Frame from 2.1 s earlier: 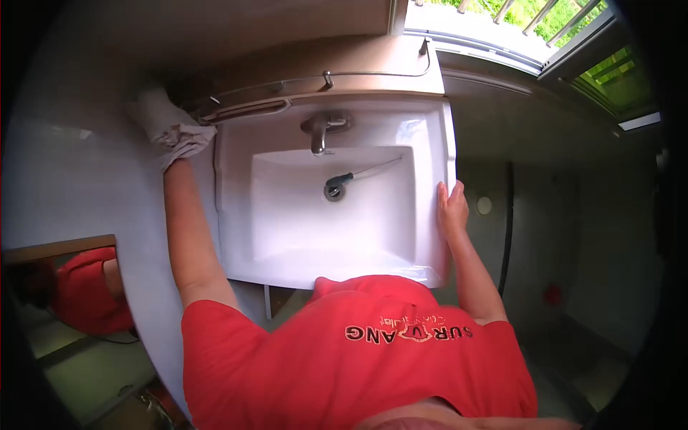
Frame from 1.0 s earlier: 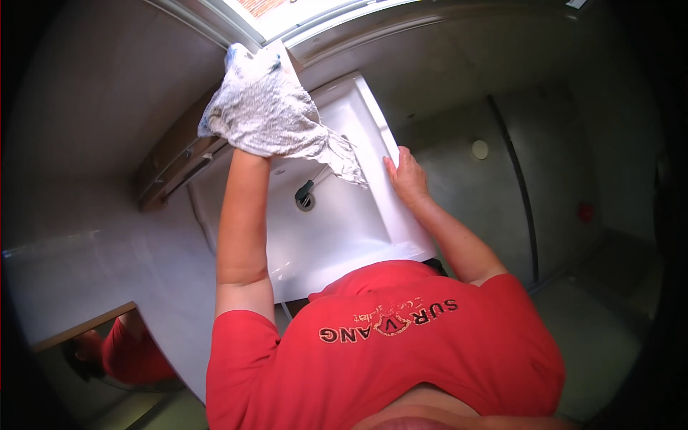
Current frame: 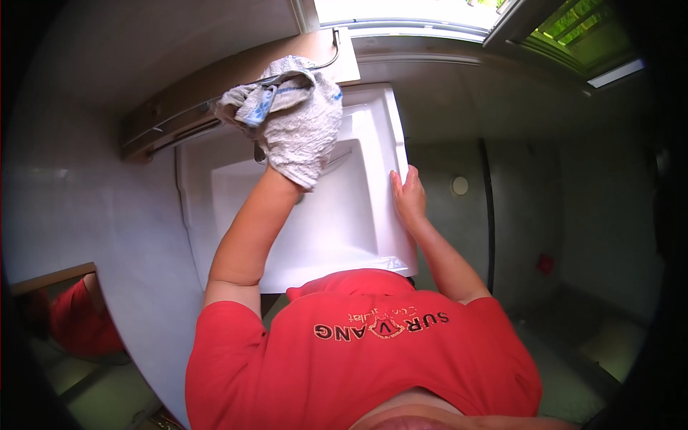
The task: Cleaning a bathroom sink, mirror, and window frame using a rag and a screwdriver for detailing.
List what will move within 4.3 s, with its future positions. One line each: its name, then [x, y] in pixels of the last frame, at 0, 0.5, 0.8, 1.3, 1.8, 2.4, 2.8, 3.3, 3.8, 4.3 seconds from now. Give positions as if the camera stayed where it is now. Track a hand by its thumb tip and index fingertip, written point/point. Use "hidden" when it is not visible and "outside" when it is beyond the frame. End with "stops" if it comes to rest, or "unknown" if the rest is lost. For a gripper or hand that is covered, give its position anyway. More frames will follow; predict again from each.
white rag with blue markings: [290, 116] [340, 117] [345, 103] [304, 86] [235, 115] [267, 95] [279, 88] [285, 96] [253, 101] [230, 88]
left hand: [320, 93]/[308, 70] [373, 87]/[370, 85] [378, 101]/[381, 69] [320, 73]/[322, 64] [256, 80]/[255, 67] [257, 89]/[268, 76] [217, 86]/[216, 82] [218, 84]/[216, 78] [159, 103]/[158, 96] [172, 103]/[167, 89]
right hand: [394, 173]/[407, 169] [394, 173]/[406, 166] [399, 171]/[410, 166] [403, 170]/[415, 167] [407, 170]/[422, 160] [252, 66]/[274, 53] [270, 66]/[283, 56] [233, 78]/[240, 76] [199, 88]/[200, 86] [209, 38]/[211, 36]

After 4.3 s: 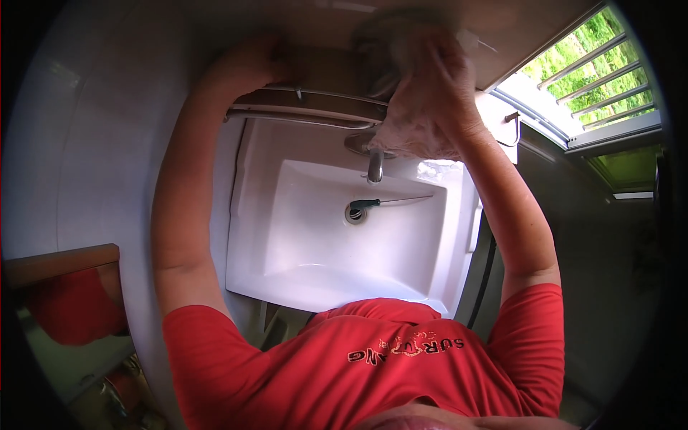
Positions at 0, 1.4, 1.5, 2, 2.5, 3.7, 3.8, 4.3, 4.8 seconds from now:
white rag with blue markings: [406, 97] [387, 126] [358, 126] [329, 105] [289, 119] [377, 126] [436, 121] [528, 168] [356, 56]
small metal fitting: hidden [212, 152] [225, 204] [257, 249] [266, 249] [265, 268] [269, 260] [306, 60] hidden
left hand: [292, 63]/[282, 43] [202, 144]/[193, 146] [222, 195]/[213, 196] [253, 244]/[244, 243] [260, 243]/[253, 245] [261, 262]/[253, 261] [263, 252]/[255, 251] [307, 44]/[299, 41] [195, 72]/[186, 74]
right hand: [421, 33]/[410, 28] [299, 53]/[309, 49] [267, 53]/[278, 48] [243, 75]/[240, 73] [207, 93]/[203, 83] [417, 153]/[401, 146] [445, 162]/[431, 154] [540, 162]/[551, 153] [277, 65]/[273, 51]

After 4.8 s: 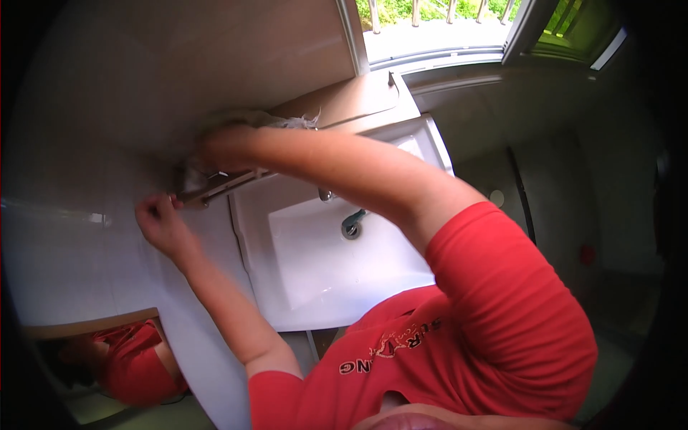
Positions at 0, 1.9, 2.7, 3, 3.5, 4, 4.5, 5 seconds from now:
white rag with blue markings: [253, 121] hidden [298, 76] outside [369, 14] [362, 37] [377, 52] [427, 49]
small metal fitting: hidden hidden hidden hidden [279, 250] [263, 228] [265, 222] hidden
left hand: [162, 193]/[158, 197] [280, 289]/[274, 292] [273, 281]/[265, 283] [273, 272]/[267, 273] [274, 246]/[266, 249] [258, 221]/[251, 227] [259, 213]/[251, 219] [248, 122]/[245, 118]

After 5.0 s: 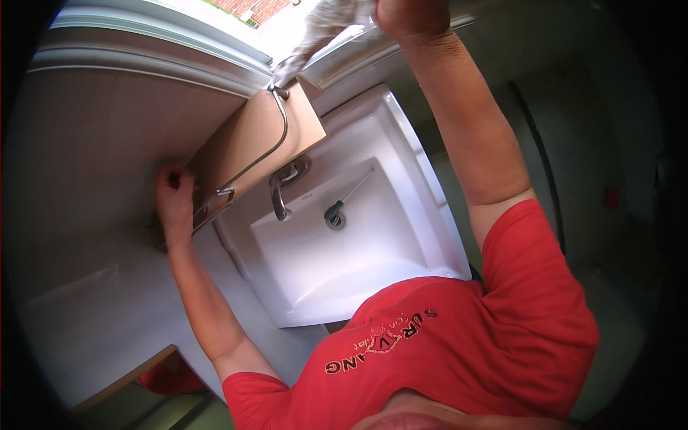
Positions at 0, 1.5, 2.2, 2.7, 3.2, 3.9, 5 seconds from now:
white rag with blue markings: [328, 24] [347, 239] [261, 240] [266, 200] [250, 238] [293, 295] [254, 197]
left hand: [188, 170]/[184, 168] [320, 260]/[328, 218] [235, 226]/[228, 221] [266, 203]/[259, 195] [267, 255]/[260, 248] [309, 304]/[302, 298] [242, 180]/[243, 177]
right hand: outside [350, 276]/[332, 262] [428, 172]/[445, 144] [433, 171]/[452, 146] [433, 166]/[451, 140] [414, 166]/[435, 138] [393, 170]/[409, 144]

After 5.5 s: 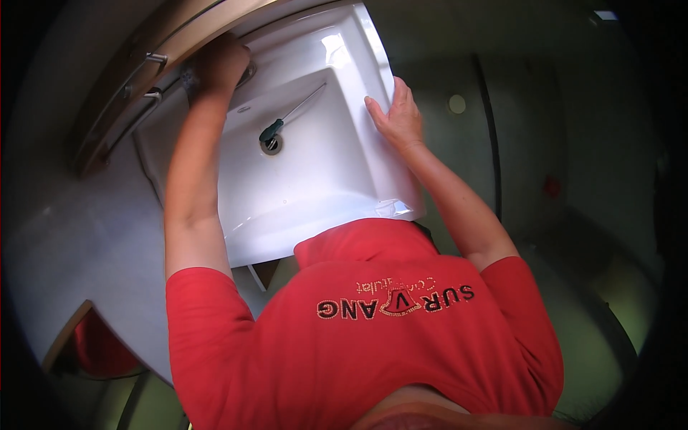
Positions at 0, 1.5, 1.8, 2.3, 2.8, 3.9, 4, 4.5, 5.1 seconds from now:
white rag with blue markings: [191, 77] [305, 234] [212, 246] [334, 230] [198, 213] [206, 207] stops
left hand: [239, 48]/[232, 46] [316, 243]/[308, 237] [226, 248]/[214, 248] [330, 239]/[324, 225] [209, 216]/[198, 217] [216, 203]/[208, 207] stops
right hand: [370, 101]/[396, 78] [381, 90]/[394, 72] [382, 87]/[401, 70] [395, 60]/[422, 43] [336, 106]/[318, 90] [303, 191]/[298, 190] [305, 191]/[304, 190] [298, 192]/[295, 190] outside

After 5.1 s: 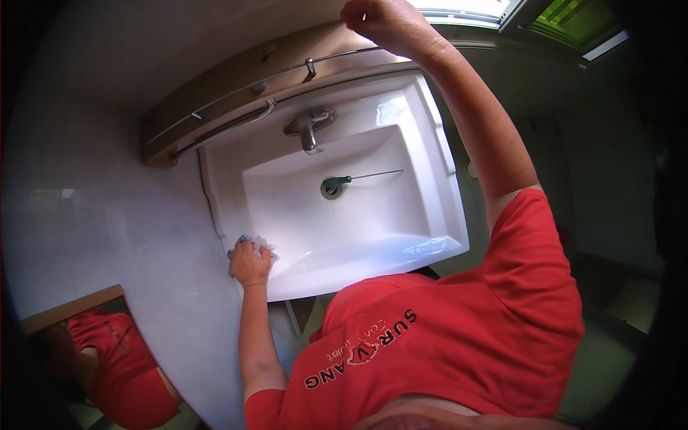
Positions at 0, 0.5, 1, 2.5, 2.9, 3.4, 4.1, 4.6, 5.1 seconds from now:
white rag with blue markings: [254, 247] [254, 253] [255, 244] [289, 193] [360, 167] [373, 226] [289, 263] [431, 252] [310, 395]
green-handled screwdriver: [350, 180] [350, 180] [351, 173] [472, 178] [464, 177] [471, 167] [468, 157] [458, 154] [457, 151]
left hand: [262, 248]/[253, 248] [262, 251]/[253, 252] [259, 246]/[251, 247] [303, 187]/[290, 186] [368, 180]/[368, 166] [379, 233]/[384, 230] [325, 249]/[316, 245] [429, 246]/[423, 240] [306, 421]/[298, 412]
right hand: [350, 10]/[355, 15] [421, 55]/[419, 45] [355, 175]/[351, 167] [461, 180]/[463, 181] [454, 178]/[457, 184] [463, 176]/[465, 176] [460, 164]/[462, 167] [448, 163]/[446, 165] [446, 160]/[443, 159]

